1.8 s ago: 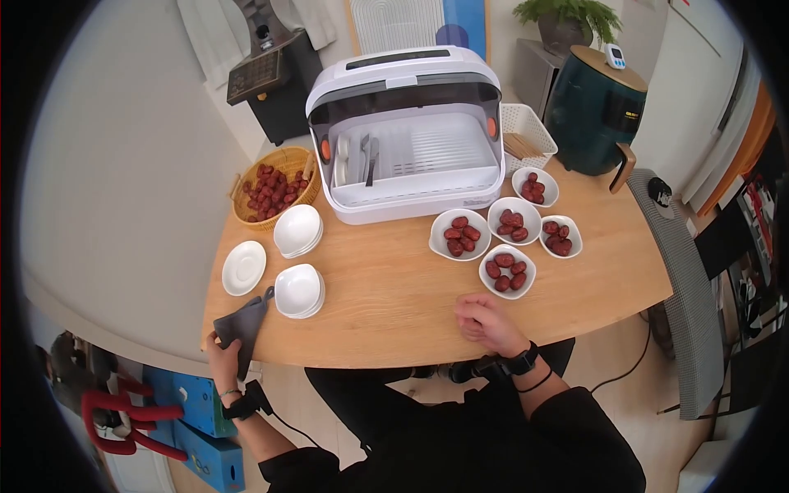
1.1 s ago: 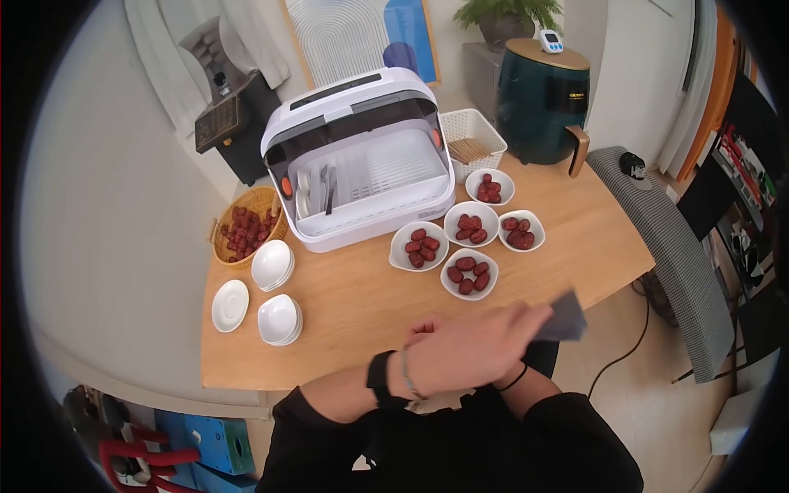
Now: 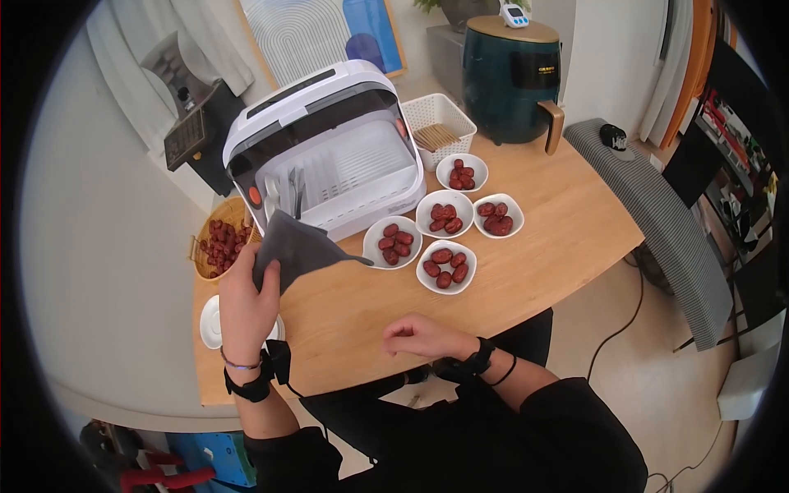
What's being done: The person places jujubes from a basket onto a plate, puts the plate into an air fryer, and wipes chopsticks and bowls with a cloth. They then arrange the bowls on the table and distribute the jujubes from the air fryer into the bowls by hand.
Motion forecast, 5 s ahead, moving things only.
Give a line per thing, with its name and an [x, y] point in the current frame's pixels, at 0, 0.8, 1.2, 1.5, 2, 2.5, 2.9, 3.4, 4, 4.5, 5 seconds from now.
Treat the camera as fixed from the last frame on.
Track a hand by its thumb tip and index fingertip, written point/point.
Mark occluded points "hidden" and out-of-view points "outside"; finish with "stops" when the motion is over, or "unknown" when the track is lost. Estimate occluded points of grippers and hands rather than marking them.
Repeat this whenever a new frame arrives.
gray cloth: [296, 248] [499, 245] [703, 180] [487, 186] [501, 163] [538, 184] [584, 157] [529, 177] [694, 292] [697, 274] [689, 242]
white round bowl with a lip: [444, 214] [444, 214] [444, 214] [444, 215] [441, 216] [438, 218] [425, 229] stops
left hand: [275, 264]/[268, 250] [395, 279]/[393, 267] [411, 243]/[416, 227] [420, 236]/[421, 231] [421, 238]/[421, 233] [423, 241]/[417, 239] [407, 252]/[403, 247] [400, 255]/[397, 250] [401, 254]/[400, 230] [576, 261]/[588, 242] [573, 278]/[577, 271]
right hand: [385, 348]/[390, 355] [526, 259]/[516, 249] [658, 194]/[615, 162] [485, 176]/[490, 187] [521, 160]/[510, 172] [555, 187]/[546, 201] [601, 183]/[578, 187] [551, 194]/[538, 214] [703, 304]/[693, 295] [708, 289]/[691, 291] [693, 257]/[680, 261]

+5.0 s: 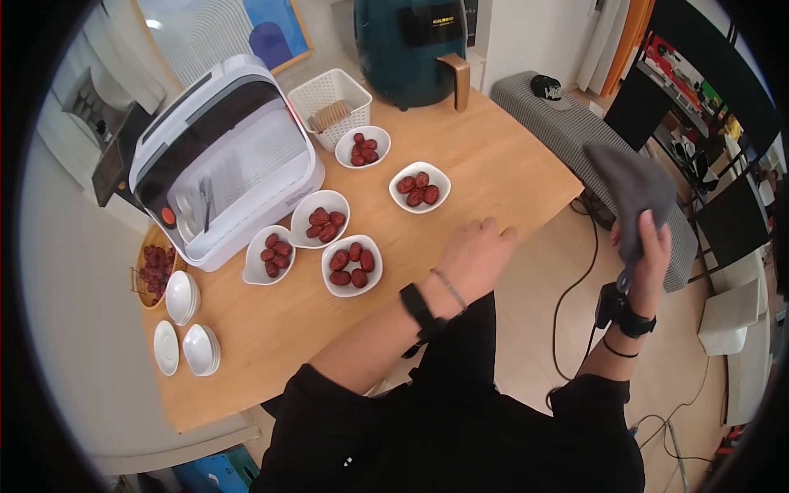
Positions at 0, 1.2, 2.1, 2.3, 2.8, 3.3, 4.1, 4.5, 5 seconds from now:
gray cloth: [635, 191] [551, 207] [552, 213] [551, 209] [544, 195] [552, 203] [574, 208] [571, 208] [555, 197]
handful of red jujubes: hidden [434, 187] [418, 160] [399, 151] hidden hidden hidden hidden hidden
handful of red jujubes: hidden hidden [422, 189] [422, 189] [422, 189] [422, 189] [432, 183] [419, 159] [218, 239]
left hand: [492, 247]/[496, 238] [430, 200]/[437, 179] [418, 168]/[419, 160] [406, 164]/[408, 158] [155, 290]/[157, 287] [186, 234]/[185, 230] [429, 192]/[435, 177] [429, 162]/[424, 149] [220, 245]/[218, 219]
right hand: [642, 209]/[627, 214] [554, 222]/[546, 219] [555, 227]/[547, 224] [554, 224]/[546, 222] [553, 207]/[549, 212] [556, 213]/[552, 213] [579, 220]/[573, 221] [575, 221]/[569, 222] [553, 209]/[548, 207]

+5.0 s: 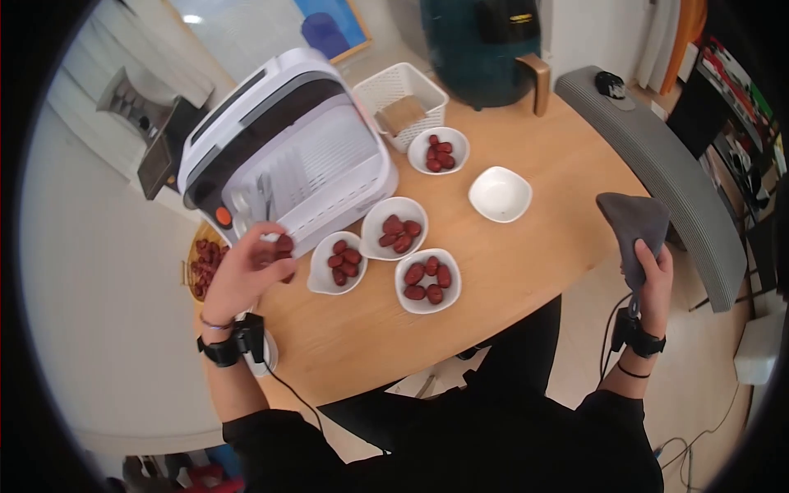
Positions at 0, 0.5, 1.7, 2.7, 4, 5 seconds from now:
gray cloth: [636, 226] [628, 231] [644, 238] hidden [658, 274] [547, 177]
small white square bowl: [499, 195] [499, 195] [506, 208] [692, 243] [538, 203] [460, 216]
handful of red jujubes: [282, 253] [198, 257] hidden hidden hidden hidden
left hand: [287, 264]/[284, 235] [200, 261]/[195, 257] [497, 187]/[492, 186] [681, 213]/[674, 212] [508, 178]/[503, 185] [430, 207]/[425, 211]
right hand: [634, 239]/[628, 235] [631, 248]/[627, 250] [652, 253]/[647, 260] unknown

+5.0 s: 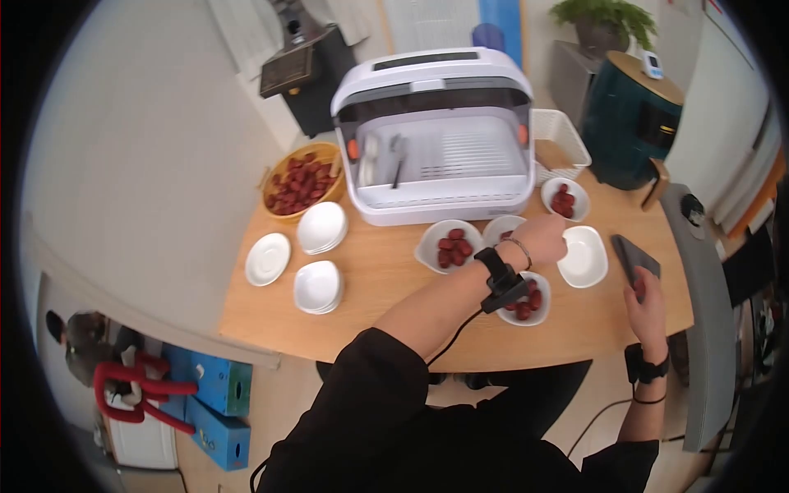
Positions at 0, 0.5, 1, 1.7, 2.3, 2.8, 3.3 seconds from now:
small white square bowl: [582, 256] [310, 272] [301, 282] [280, 303] [271, 298] stops
white square bowl: [526, 302] [526, 302] [520, 298] [439, 312] [391, 294] [319, 245] [292, 175]
left hand: [557, 240]/[550, 241] [288, 279]/[289, 281] [287, 290]/[287, 283] [264, 314]/[259, 310] [374, 325]/[370, 309] [308, 264]/[299, 254] [277, 182]/[287, 187]
right hand: [630, 290]/[638, 270] [577, 277]/[585, 247] [542, 299]/[542, 278] [467, 306]/[458, 296] [419, 290]/[411, 278] [541, 180]/[530, 182] [540, 195]/[530, 198]

